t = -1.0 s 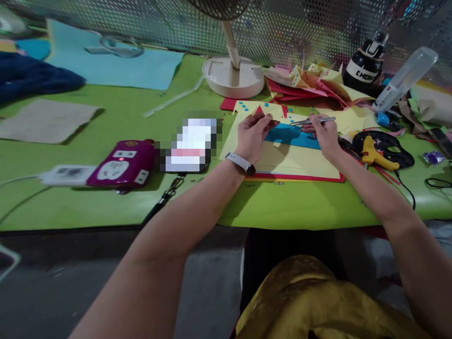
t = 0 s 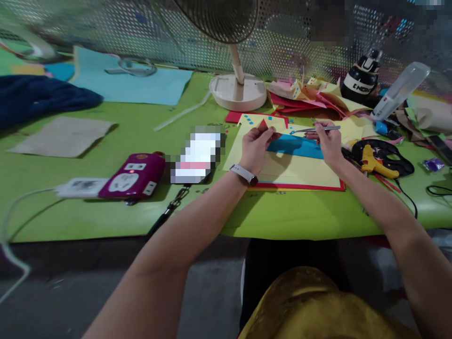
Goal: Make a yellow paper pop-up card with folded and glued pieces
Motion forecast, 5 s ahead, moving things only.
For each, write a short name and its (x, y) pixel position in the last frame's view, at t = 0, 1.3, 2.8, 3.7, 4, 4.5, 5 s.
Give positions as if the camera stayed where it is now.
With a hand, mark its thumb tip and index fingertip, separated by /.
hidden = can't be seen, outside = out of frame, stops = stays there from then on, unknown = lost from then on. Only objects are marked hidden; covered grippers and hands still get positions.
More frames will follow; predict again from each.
yellow paper cutout with blue dots: (267, 123) (273, 126) (280, 128) stops
left hand: (276, 126)/(266, 129) (288, 133)/(278, 135) (293, 138)/(286, 137) (296, 141)/(289, 142) (293, 139)/(287, 138) stops
right hand: (314, 117)/(314, 124) (318, 115)/(316, 120) (307, 125)/(303, 119) (300, 136)/(295, 130) stops

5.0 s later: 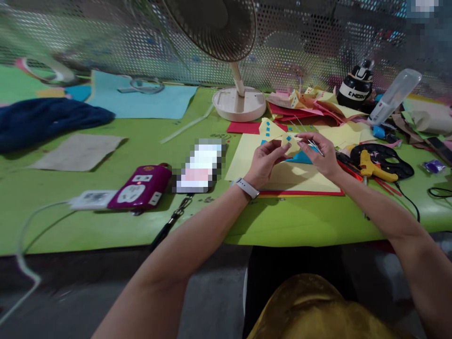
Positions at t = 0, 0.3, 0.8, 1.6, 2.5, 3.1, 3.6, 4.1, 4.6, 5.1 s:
metal tweezers: (311, 141) (311, 141) (323, 142) (326, 176) (324, 190) stops
yellow hot glue gun: (371, 167) (371, 167) (371, 167) (371, 167) (371, 166) (370, 164) (368, 165) (369, 165) (397, 137) (323, 144)
left hand: (291, 145)/(283, 145) (291, 145)/(284, 148) (293, 149)/(285, 145) (287, 146)/(281, 140) (289, 144)/(286, 138) (291, 145)/(287, 137) (291, 146)/(286, 137) (292, 147)/(285, 139) (291, 145)/(285, 137) (289, 144)/(282, 136)
right hand: (298, 143)/(294, 137) (297, 144)/(293, 139) (302, 137)/(300, 132) (310, 159)/(305, 157) (379, 173)/(372, 157) (376, 173)/(371, 157) (373, 174)/(371, 156) (373, 174)/(371, 163) (379, 150)/(371, 140) (305, 158)/(313, 155)

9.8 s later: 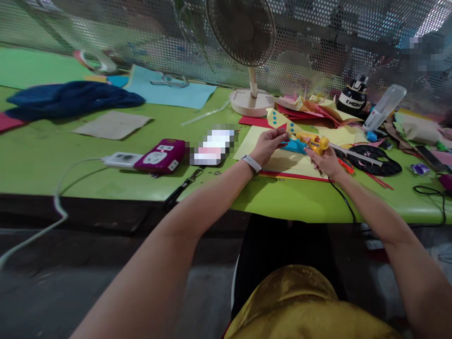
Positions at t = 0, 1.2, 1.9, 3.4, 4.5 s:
yellow paper cutout with blue dots: (283, 121) (282, 120) (276, 121) (274, 124) (271, 125)
metal tweezers: (316, 166) (316, 166) (316, 166) (316, 135) (299, 132)
yellow hot glue gun: (317, 144) hidden (369, 161) (371, 164) (371, 164)
left hand: (292, 134)/(287, 134) (292, 133)/(287, 133) (286, 130)/(281, 129) (281, 129)/(277, 128) (276, 128)/(272, 128)

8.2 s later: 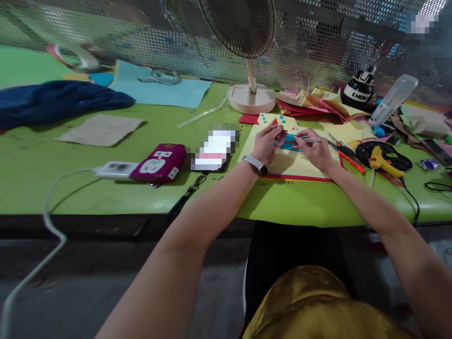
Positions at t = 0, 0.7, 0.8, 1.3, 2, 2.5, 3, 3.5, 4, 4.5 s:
yellow paper cutout with blue dots: (276, 122) (283, 121) (283, 121) (284, 121) (285, 121) (286, 121) (291, 124) (288, 124) stops
metal tweezers: (305, 139) (326, 126) (326, 125) (326, 126) (323, 127) (325, 127) (320, 133) (315, 137) (312, 136) (315, 130)
left hand: (283, 127)/(279, 127) (291, 129)/(286, 129) (292, 129)/(286, 130) (294, 131)/(290, 131) (296, 134)/(290, 131) (295, 135)/(290, 131) (300, 138)/(292, 134) (300, 139)/(290, 133) (299, 132)/(291, 136) (296, 129)/(290, 132)
right hand: (292, 138)/(293, 138) (314, 119)/(314, 119) (315, 118)/(314, 118) (314, 119)/(314, 119) (313, 120)/(315, 121) (316, 118)/(316, 121) (307, 128)/(304, 127) (303, 133)/(300, 130) (302, 134)/(298, 130) (300, 136)/(300, 127)

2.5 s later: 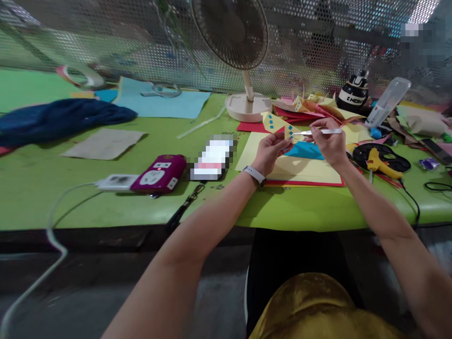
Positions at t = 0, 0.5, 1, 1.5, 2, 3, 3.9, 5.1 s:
yellow paper cutout with blue dots: (282, 127) (286, 130) (283, 130) (282, 131) (282, 133) (308, 123) hidden (322, 88)
metal tweezers: (320, 132) (315, 138) (311, 141) (308, 141) (310, 135) (338, 125) hidden (338, 171)
left hand: (292, 140)/(286, 136) (296, 143)/(288, 140) (297, 145)/(287, 139) (295, 138)/(287, 141) (292, 135)/(286, 138) (293, 138)/(290, 143) (297, 149)/(295, 153) (304, 159)/(301, 162)
right hand: (310, 124)/(311, 127) (302, 133)/(300, 132) (298, 138)/(296, 135) (297, 139)/(294, 136) (295, 141)/(296, 132) (318, 123)/(317, 116) unknown

